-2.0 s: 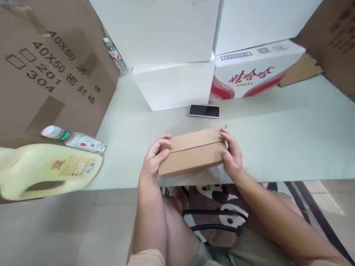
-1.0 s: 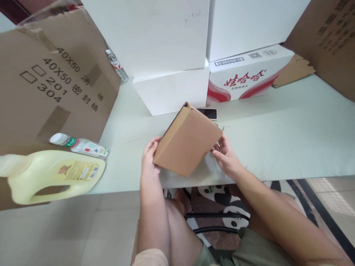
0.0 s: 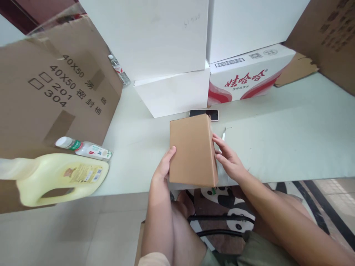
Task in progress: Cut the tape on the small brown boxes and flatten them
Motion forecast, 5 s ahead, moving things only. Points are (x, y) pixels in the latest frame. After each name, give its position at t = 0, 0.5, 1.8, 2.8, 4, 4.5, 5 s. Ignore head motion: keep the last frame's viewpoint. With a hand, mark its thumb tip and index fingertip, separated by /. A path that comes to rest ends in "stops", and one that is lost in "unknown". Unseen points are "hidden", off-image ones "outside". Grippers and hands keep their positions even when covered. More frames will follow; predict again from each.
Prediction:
small brown cardboard box: (192, 151) (202, 147) (191, 165) (198, 165) (200, 168) stops
white utility knife: (224, 137) hidden (223, 139) (246, 137) (211, 163) (205, 162) (210, 167)
left hand: (175, 145)/(183, 149) (187, 151)/(190, 157) (174, 149)/(174, 142) (181, 153)/(180, 142) (185, 155)/(183, 141) stops
right hand: (215, 155)/(210, 141) (224, 152)/(212, 144) (223, 151)/(223, 151) (233, 142)/(237, 134) (200, 161)/(193, 150) (195, 160)/(191, 148) (202, 163)/(195, 155)

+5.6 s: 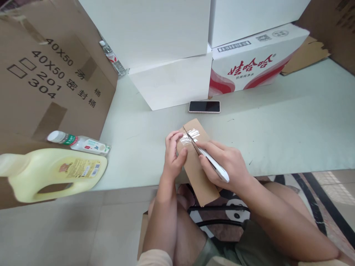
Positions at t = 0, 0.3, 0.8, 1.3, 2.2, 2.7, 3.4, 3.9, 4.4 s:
small brown cardboard box: (200, 163) (200, 163) (200, 162) (199, 162) (187, 150) (180, 120) (170, 120) (180, 130) (188, 132)
white utility knife: (210, 158) (212, 160) (208, 159) (225, 164) (233, 133) (228, 135) (231, 132) stops
left hand: (186, 148)/(183, 135) (187, 148)/(183, 135) (185, 148)/(182, 134) (184, 148)/(176, 131) (149, 139)/(150, 139) (146, 136)/(151, 133) (136, 142)/(139, 142) (145, 139)/(149, 136) (158, 136)/(158, 134)
right hand: (203, 155)/(195, 147) (204, 156)/(196, 146) (199, 155)/(193, 146) (212, 160)/(203, 152) (227, 138)/(228, 127) (219, 148)/(221, 133) (209, 153)/(207, 143) (204, 158)/(208, 132) (208, 152)/(211, 148)

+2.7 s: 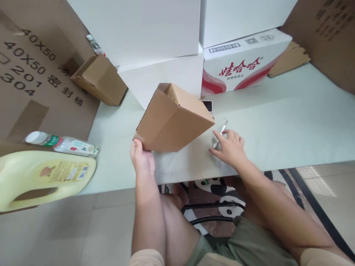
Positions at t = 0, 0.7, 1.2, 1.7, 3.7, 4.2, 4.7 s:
small brown cardboard box: (173, 120) (163, 120) (173, 130) (182, 132) (174, 141) (184, 148) (185, 133)
left hand: (137, 137)/(143, 133) (128, 142)/(131, 143) (138, 139)/(142, 137) (151, 136)/(151, 134) unknown
right hand: (212, 147)/(214, 132) (203, 152)/(201, 142) (198, 157)/(201, 132) (201, 151)/(204, 147) (214, 139)/(216, 141) (212, 145)/(215, 144) (216, 143)/(219, 149)

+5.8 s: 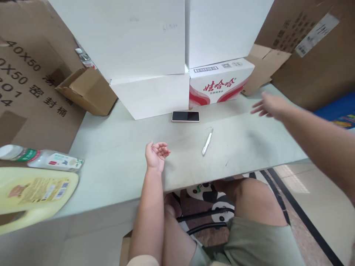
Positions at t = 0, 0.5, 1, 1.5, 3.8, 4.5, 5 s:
small brown cardboard box: (90, 91) (90, 91) (90, 91) (96, 93) (184, 150) (183, 158) (183, 159)
left hand: (153, 140)/(164, 144) (119, 149)/(134, 150) (101, 159)/(107, 158) (103, 155)/(106, 156) unknown

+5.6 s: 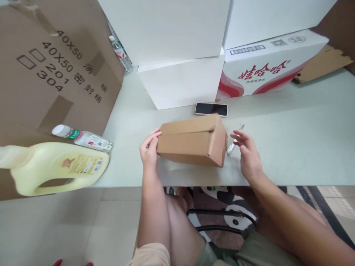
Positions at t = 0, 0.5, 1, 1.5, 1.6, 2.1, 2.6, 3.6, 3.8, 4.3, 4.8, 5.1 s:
small brown cardboard box: (192, 140) (196, 128) (197, 149) (206, 151) (203, 153) (196, 162) (196, 162) (199, 162) (199, 162) (200, 164) (203, 169) (202, 169)
white utility knife: (234, 143) (234, 143) (234, 143) (234, 143) (234, 143) (234, 143) (234, 137) (241, 138) (237, 159) (221, 161) (219, 164) (219, 167)
left hand: (157, 137)/(162, 134) (163, 136)/(172, 134) (167, 137)/(180, 137) (185, 143)/(185, 140) (177, 138)/(175, 131) (175, 139)/(173, 130) (175, 139)/(173, 130) (177, 139)/(174, 130) (177, 139)/(175, 130) (180, 140)/(177, 131) (186, 145)/(181, 135) (186, 146)/(181, 135)
right hand: (239, 146)/(233, 134) (228, 156)/(219, 136) (228, 170)/(218, 146) (221, 164)/(209, 150) (218, 167)/(206, 154) (229, 143)/(227, 138) (232, 149)/(231, 148) (234, 147)/(236, 138) (232, 161)/(228, 158) (218, 163)/(209, 156) (215, 163)/(211, 160) (217, 167)/(212, 166)

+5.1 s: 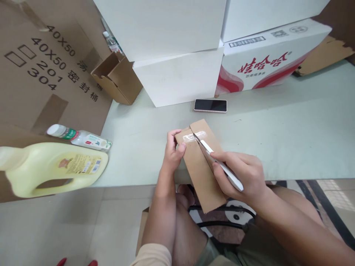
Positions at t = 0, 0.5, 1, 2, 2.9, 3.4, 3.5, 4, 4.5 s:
small brown cardboard box: (202, 166) (202, 166) (202, 165) (205, 167) (181, 118) (191, 117) (194, 118) (200, 132) (201, 134)
white utility knife: (220, 163) (218, 163) (224, 165) (241, 168) (241, 132) (236, 132) stops
left hand: (185, 142)/(180, 132) (185, 143)/(179, 133) (185, 142)/(180, 132) (183, 145)/(182, 136) (143, 132)/(149, 127) (154, 129)/(162, 129) (156, 130)/(166, 130) (166, 130)/(167, 129) (166, 133)/(167, 128)
right hand: (217, 162)/(212, 162) (215, 161)/(208, 160) (219, 166)/(214, 166) (234, 170)/(231, 168) (229, 140)/(236, 133) (222, 149)/(218, 138) (219, 154)/(214, 137) (214, 159)/(217, 139) (211, 158)/(217, 146)

